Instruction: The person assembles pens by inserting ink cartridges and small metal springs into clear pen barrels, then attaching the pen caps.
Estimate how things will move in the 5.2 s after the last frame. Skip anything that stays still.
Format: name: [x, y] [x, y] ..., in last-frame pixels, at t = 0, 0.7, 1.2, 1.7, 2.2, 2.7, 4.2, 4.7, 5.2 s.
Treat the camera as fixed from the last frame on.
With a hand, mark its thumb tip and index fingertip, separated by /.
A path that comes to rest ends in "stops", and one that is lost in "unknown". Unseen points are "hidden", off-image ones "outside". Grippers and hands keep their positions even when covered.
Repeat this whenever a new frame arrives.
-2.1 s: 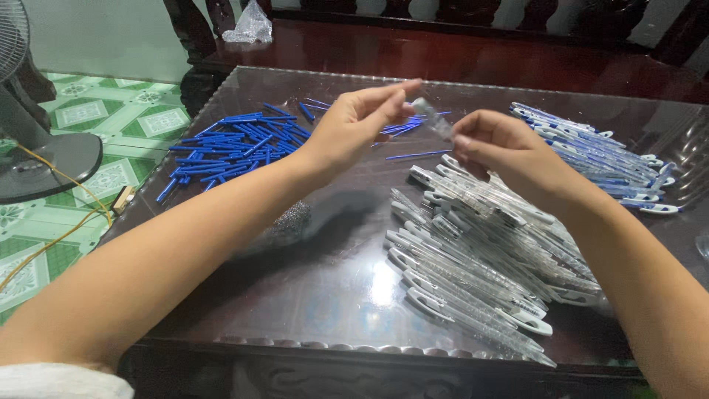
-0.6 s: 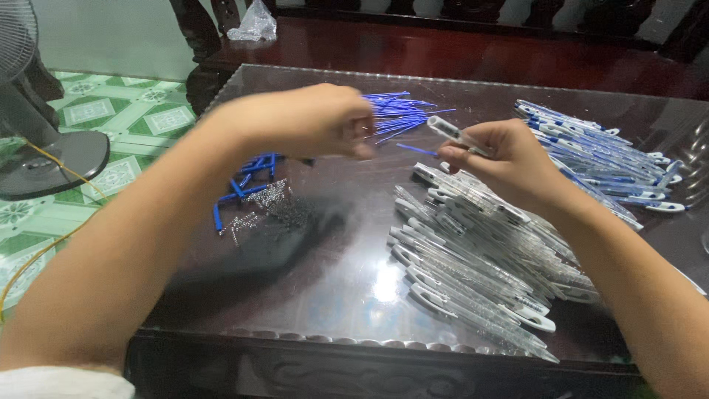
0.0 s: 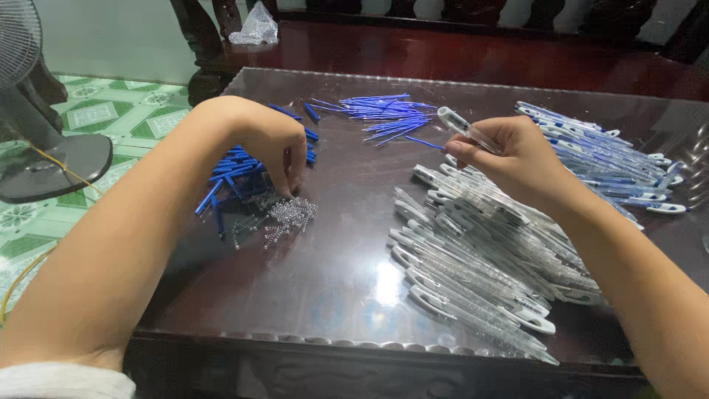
clear pen barrel with white clip: [483, 140] [481, 144] [478, 152] [472, 148] [487, 121] [478, 125] [450, 146] [457, 168] [479, 154]
thin blue ink cartridge: [441, 147] [436, 154] [431, 162] [433, 160] [452, 143] [462, 135] [382, 66] [410, 126] [441, 136]
small metal spring: hidden [373, 150] [382, 152] [421, 175] [456, 195] hidden hidden hidden hidden
left hand: [284, 200]/[293, 191] [362, 151]/[359, 151] [372, 153]/[369, 154] [367, 153]/[362, 152] [331, 185]/[333, 192] [346, 192]/[341, 179] [417, 95]/[403, 89] [441, 144]/[426, 152] [399, 173]/[414, 142]
right hand: [449, 144]/[451, 159] [442, 152]/[447, 169] [438, 162]/[440, 174] [439, 162]/[435, 168] [453, 152]/[451, 142] [454, 149]/[461, 139] [440, 150]/[417, 160] [440, 165]/[432, 152] [447, 151]/[441, 136]

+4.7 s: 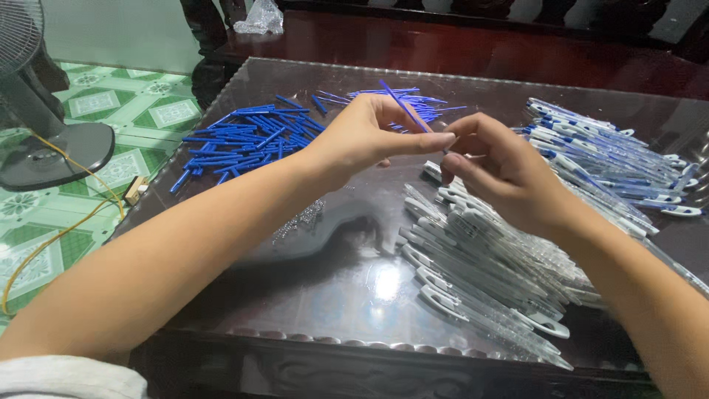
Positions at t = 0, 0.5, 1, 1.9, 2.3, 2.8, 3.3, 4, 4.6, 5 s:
clear pen barrel with white clip: [465, 164] [489, 150] [490, 152] [489, 153] [494, 151] [485, 154] [477, 151] [474, 151] [474, 150] [575, 117]
thin blue ink cartridge: [419, 120] [450, 131] [461, 135] [453, 141] [458, 134] hidden hidden hidden hidden hidden
blue plastic pen cap tube: hidden hidden hidden [392, 94] [391, 86] [433, 133] [427, 144] hidden hidden hidden
left hand: [450, 139]/[434, 148] [407, 168]/[422, 137] [302, 156]/[309, 157] [389, 75]/[404, 65] [389, 73]/[398, 63] [421, 132]/[428, 130] [426, 151]/[418, 156] [422, 144]/[402, 170] [433, 121]/[412, 165] [388, 122]/[366, 142]
right hand: [448, 160]/[440, 148] [456, 146]/[449, 131] [454, 145]/[453, 139] [454, 149]/[452, 145] [460, 141]/[459, 140] [452, 159]/[454, 129] [452, 162]/[450, 140] [446, 164]/[449, 142] [451, 156]/[453, 135] [556, 119]/[557, 101]

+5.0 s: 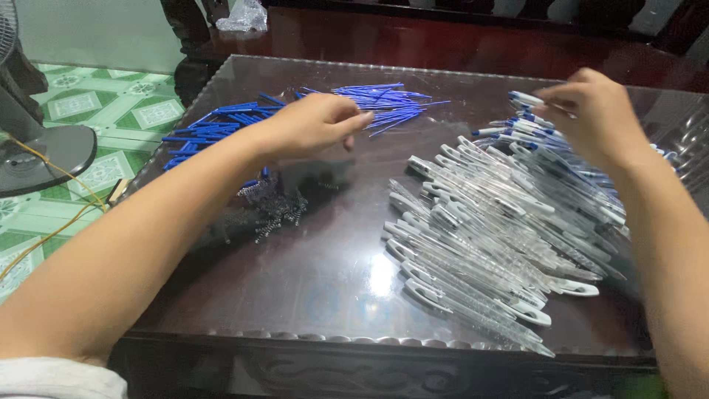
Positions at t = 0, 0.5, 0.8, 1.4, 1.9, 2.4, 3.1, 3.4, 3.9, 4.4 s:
clear pen barrel with white clip: hidden hidden hidden hidden [538, 143] [474, 143] [471, 122] [510, 99] [493, 106] [482, 115]
small metal spring: [329, 188] [329, 188] [335, 196] [361, 167] [389, 154] [430, 132] hidden hidden hidden hidden
left hand: [372, 118]/[351, 138] [331, 192]/[336, 172] [337, 195]/[334, 183] [362, 165]/[361, 163] [395, 150]/[390, 150] [424, 132]/[429, 131] [391, 106]/[373, 112] [372, 126]/[366, 118] [364, 124]/[355, 125] [383, 132]/[374, 133]
right hand: [536, 111]/[537, 94] [526, 132]/[536, 138] [499, 167]/[507, 151] [506, 165]/[515, 161] [514, 140]/[530, 151] [451, 142]/[431, 130] [464, 108]/[453, 103] [502, 79]/[497, 77] [483, 94]/[477, 93] [469, 104]/[463, 102]

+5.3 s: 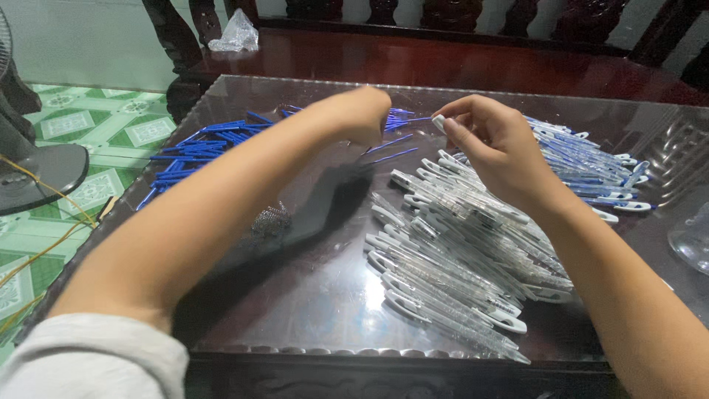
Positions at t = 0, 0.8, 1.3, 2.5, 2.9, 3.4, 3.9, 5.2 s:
clear pen barrel with white clip: [454, 135] [425, 160] [420, 160] [408, 163] [417, 162] [422, 164] [422, 165] [427, 168]
thin blue ink cartridge: [369, 147] [350, 111] [344, 108] [370, 143] [388, 143] [394, 150] [393, 155] hidden
blue plastic pen cap tube: hidden hidden hidden hidden hidden hidden [320, 110] [372, 155]
left hand: [365, 135]/[364, 138] [361, 114]/[362, 112] [352, 106]/[355, 104] [380, 159]/[371, 146] [305, 157]/[308, 136] [266, 168]/[279, 156] [326, 117]/[330, 64] [363, 160]/[366, 152]
right hand: [443, 122]/[435, 122] [403, 157]/[388, 146] [406, 150]/[392, 139] [399, 164]/[379, 132] [409, 159]/[391, 137] [411, 162]/[396, 145] [407, 167]/[395, 157] [407, 168]/[395, 151]

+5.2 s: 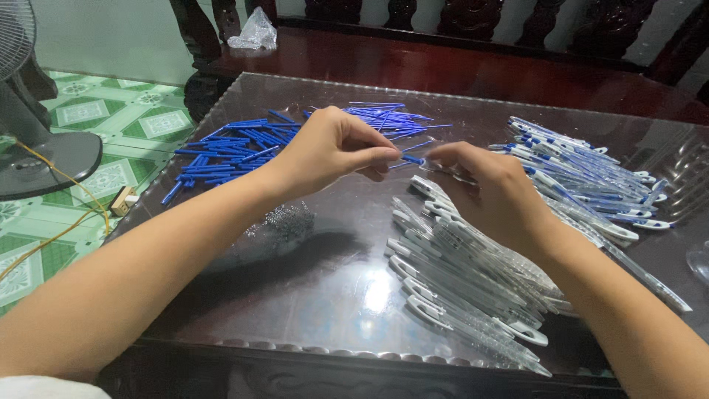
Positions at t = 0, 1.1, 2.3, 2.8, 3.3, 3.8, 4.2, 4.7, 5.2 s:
clear pen barrel with white clip: [460, 174] [449, 171] [561, 160] hidden hidden hidden hidden hidden hidden
clear pen barrel with white clip: hidden hidden hidden hidden [533, 144] [507, 153] [489, 162] [478, 167] [447, 179]
small metal spring: hidden hidden hidden hidden hidden hidden hidden [286, 193] [372, 161]
left hand: [397, 162]/[399, 155] [374, 166]/[376, 175] [350, 174]/[327, 164] [338, 164]/[342, 163] [375, 146]/[374, 144] [279, 196]/[267, 176] [281, 186]/[284, 185] [283, 197]/[281, 184] [360, 162]/[374, 162]
right hand: [439, 173]/[428, 155] [439, 174]/[428, 157] [532, 156]/[538, 159] [502, 202]/[521, 208] [518, 147]/[515, 159] [490, 146]/[487, 161] [477, 155]/[475, 168] [462, 160]/[460, 171] [425, 179]/[410, 165]

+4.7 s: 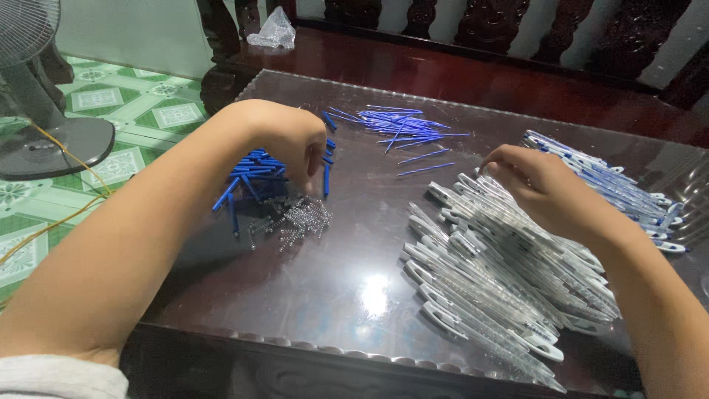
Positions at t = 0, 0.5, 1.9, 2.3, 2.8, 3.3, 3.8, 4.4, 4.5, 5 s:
clear pen barrel with white clip: [504, 177] [476, 188] [556, 160] [525, 170] [515, 175] [517, 177] [515, 175] [509, 174] [511, 178] [521, 167]
thin blue ink cartridge: [425, 168] [425, 168] [435, 175] [475, 64] [472, 89] [486, 125] [490, 137] [467, 163] [467, 166] [477, 144]
blue plastic pen cap tube: [326, 181] [326, 181] [326, 181] [326, 181] [328, 181] [330, 181] [333, 181] [389, 152] [401, 153] [443, 99]
small metal spring: [309, 191] [402, 165] hidden hidden hidden hidden hidden hidden hidden hidden
left hand: [306, 195]/[304, 181] [389, 165]/[403, 166] [401, 171]/[406, 177] [489, 109]/[498, 105] [489, 122]/[493, 119] [508, 129]/[519, 109] [347, 177]/[314, 174] [371, 161]/[363, 153] [387, 165]/[390, 154] [450, 102]/[457, 73]
right hand: [489, 170]/[485, 180] [453, 186]/[439, 171] [549, 117]/[523, 118] [513, 141]/[482, 139] [501, 148]/[474, 146] [508, 147]/[487, 134] [499, 151]/[486, 140] [481, 170]/[463, 160] [481, 166]/[461, 154] [493, 155]/[481, 142]

